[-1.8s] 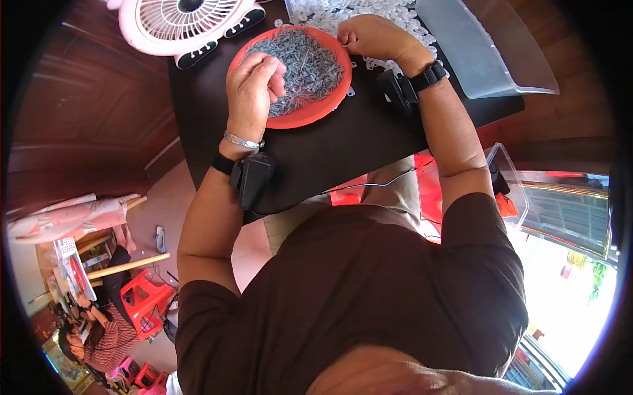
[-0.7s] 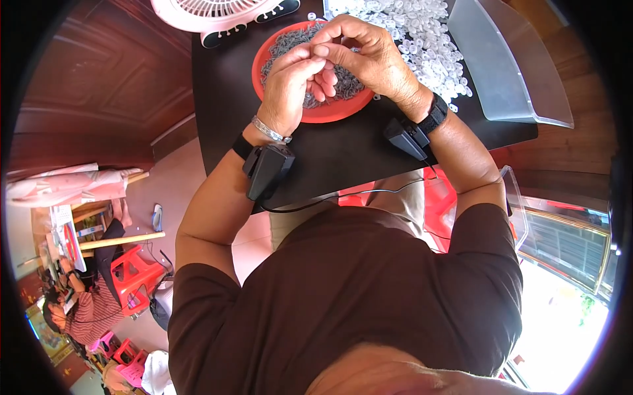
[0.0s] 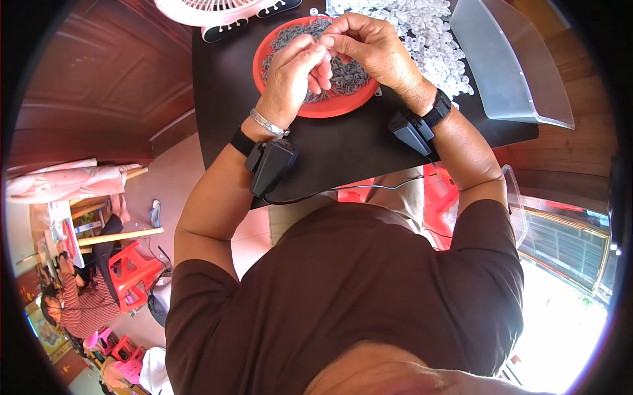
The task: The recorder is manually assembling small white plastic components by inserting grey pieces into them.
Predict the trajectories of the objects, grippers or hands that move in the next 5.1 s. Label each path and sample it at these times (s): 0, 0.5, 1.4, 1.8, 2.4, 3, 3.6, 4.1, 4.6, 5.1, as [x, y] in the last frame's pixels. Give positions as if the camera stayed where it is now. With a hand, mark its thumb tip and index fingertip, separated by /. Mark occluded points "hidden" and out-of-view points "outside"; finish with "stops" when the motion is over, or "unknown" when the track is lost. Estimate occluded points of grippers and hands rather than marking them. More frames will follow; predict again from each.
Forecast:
small white plastic piece with holes: [325, 41] [313, 43] [313, 43] [304, 44] [323, 49] [327, 54] [319, 51] [314, 50] [315, 50] [321, 49]
left hand: [317, 46]/[328, 60] [311, 42]/[319, 55] [314, 45]/[320, 53] [300, 42]/[305, 52] [316, 49]/[321, 60] [325, 54]/[330, 68] [313, 49]/[318, 63] [307, 48]/[312, 62] [307, 47]/[312, 61] [314, 46]/[320, 58]
right hand: [327, 43]/[324, 41] [324, 54]/[317, 49] [325, 48]/[318, 40] [330, 59]/[324, 47] [324, 50]/[324, 45] [336, 47]/[328, 44] [335, 57]/[329, 51] [331, 73]/[332, 67] [329, 41]/[335, 42] [331, 41]/[324, 45]

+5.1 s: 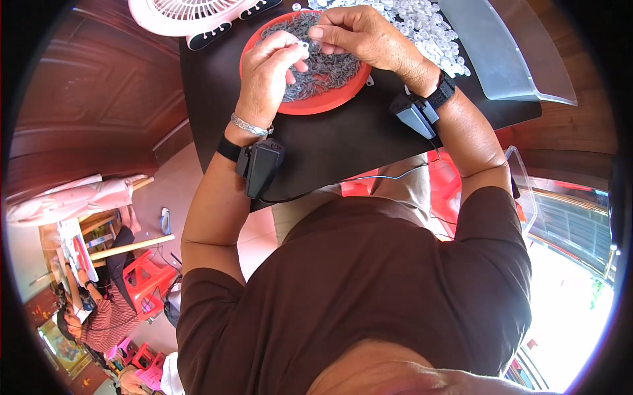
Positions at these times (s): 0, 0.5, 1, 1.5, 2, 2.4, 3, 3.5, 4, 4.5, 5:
small white plastic piece with holes: [305, 45] [315, 48] [309, 49] [323, 55] [308, 45] [305, 44] [299, 45] [300, 45] [302, 45] [306, 48] [308, 48]
left hand: [297, 43]/[305, 54] [311, 50]/[317, 58] [302, 49]/[310, 61] [319, 55]/[323, 60] [303, 46]/[312, 56] [300, 44]/[305, 56] [292, 45]/[298, 56] [294, 46]/[299, 59] [296, 47]/[305, 56] [299, 48]/[306, 60] [303, 50]/[307, 60]
right hand: [314, 36]/[308, 40] [307, 41]/[315, 54] [314, 25]/[312, 38] [310, 35]/[316, 40] [312, 43]/[314, 48] [314, 43]/[314, 43] [315, 42]/[319, 44] [311, 43]/[303, 41] [314, 47]/[304, 46] [315, 43]/[314, 40] [313, 33]/[314, 40]

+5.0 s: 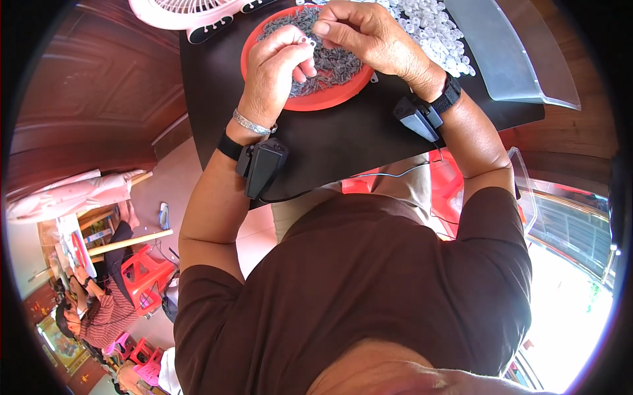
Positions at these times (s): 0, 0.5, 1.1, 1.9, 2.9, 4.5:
right hand: [316, 28]/[317, 34] [321, 39]/[321, 40] [311, 49]/[315, 50] [317, 38]/[313, 40] [320, 29]/[323, 34] [313, 27]/[309, 31]

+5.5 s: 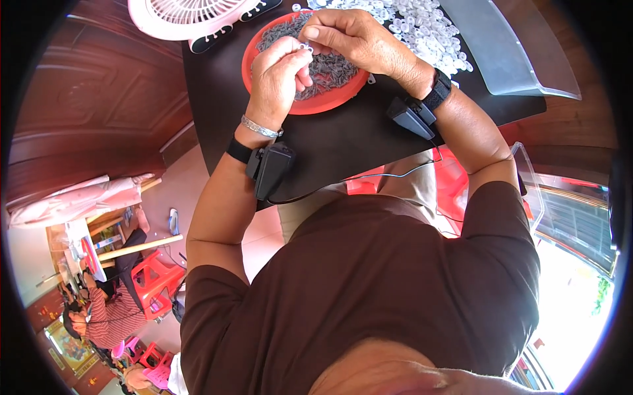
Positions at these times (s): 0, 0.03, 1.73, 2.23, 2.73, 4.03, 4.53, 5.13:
small white plastic piece with holes: [307, 48] [307, 49] [307, 51] [307, 51] hidden [273, 29] [245, 67] [233, 80]
small grey pin: [306, 42] [306, 43] [311, 46] hidden hidden [279, 24] [246, 58] [234, 73]
right hand: [308, 33]/[305, 40] [308, 32]/[304, 40] [316, 34]/[309, 37] [314, 47]/[313, 45] [326, 53]/[321, 47] [428, 49]/[426, 38] [404, 27]/[405, 26] [394, 2]/[400, 5]

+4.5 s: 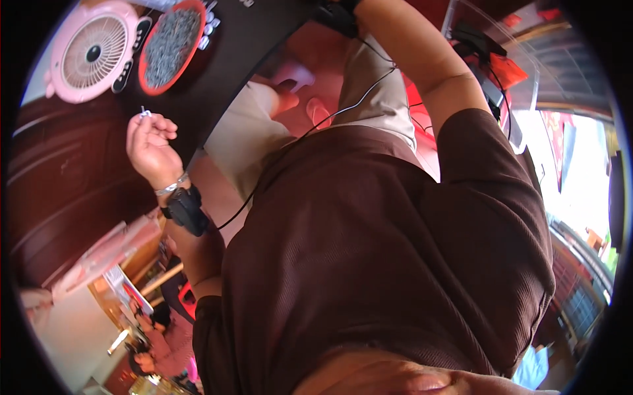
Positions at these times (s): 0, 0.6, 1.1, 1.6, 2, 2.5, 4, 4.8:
small white plastic piece with holes: [146, 115] [152, 121] [160, 119] [133, 70] [174, 61] [143, 70] [151, 80] [155, 88]
small grey pin: [142, 109] [149, 116] [157, 114] [164, 84] [174, 55] [141, 65] [148, 75] [151, 83]
small white oval plastic cap: hidden hidden hidden hidden hidden hidden [157, 61] [163, 90]
left hand: [144, 116]/[150, 115] [154, 121]/[157, 120] [160, 123]/[167, 122] [132, 77]/[141, 77] [169, 63]/[179, 70] [142, 76]/[151, 76] [147, 84]/[157, 84] [149, 95]/[159, 94]
right hand: outside outside outside outside outside outside [158, 58]/[155, 55] [162, 83]/[158, 79]

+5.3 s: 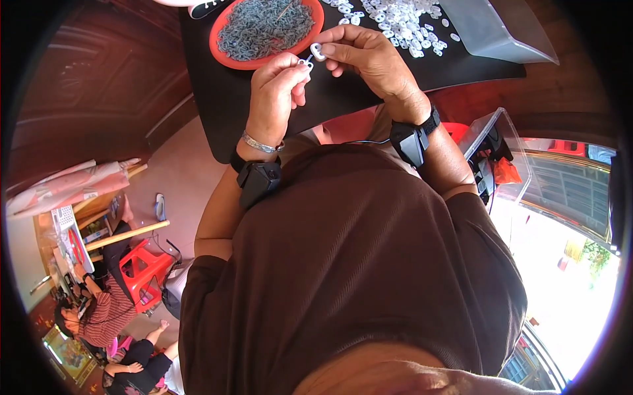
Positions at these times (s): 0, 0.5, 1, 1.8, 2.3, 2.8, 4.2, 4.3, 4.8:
small white oval plastic cap: [318, 51] [317, 54] [312, 63] [314, 71] hidden hidden hidden hidden hidden
small white plastic piece with holes: hidden hidden hidden [330, 45] [330, 45] [330, 45] [294, 71] stops
left hand: [304, 65]/[305, 79] [305, 69]/[306, 82] [310, 69]/[312, 83] [300, 65]/[312, 77] [300, 66]/[311, 85] [301, 67]/[318, 79] [291, 74]/[301, 83] stops
right hand: [325, 46]/[316, 42] [325, 50]/[315, 46] [319, 61]/[312, 56] [310, 85]/[307, 64] [313, 83]/[310, 69] unknown

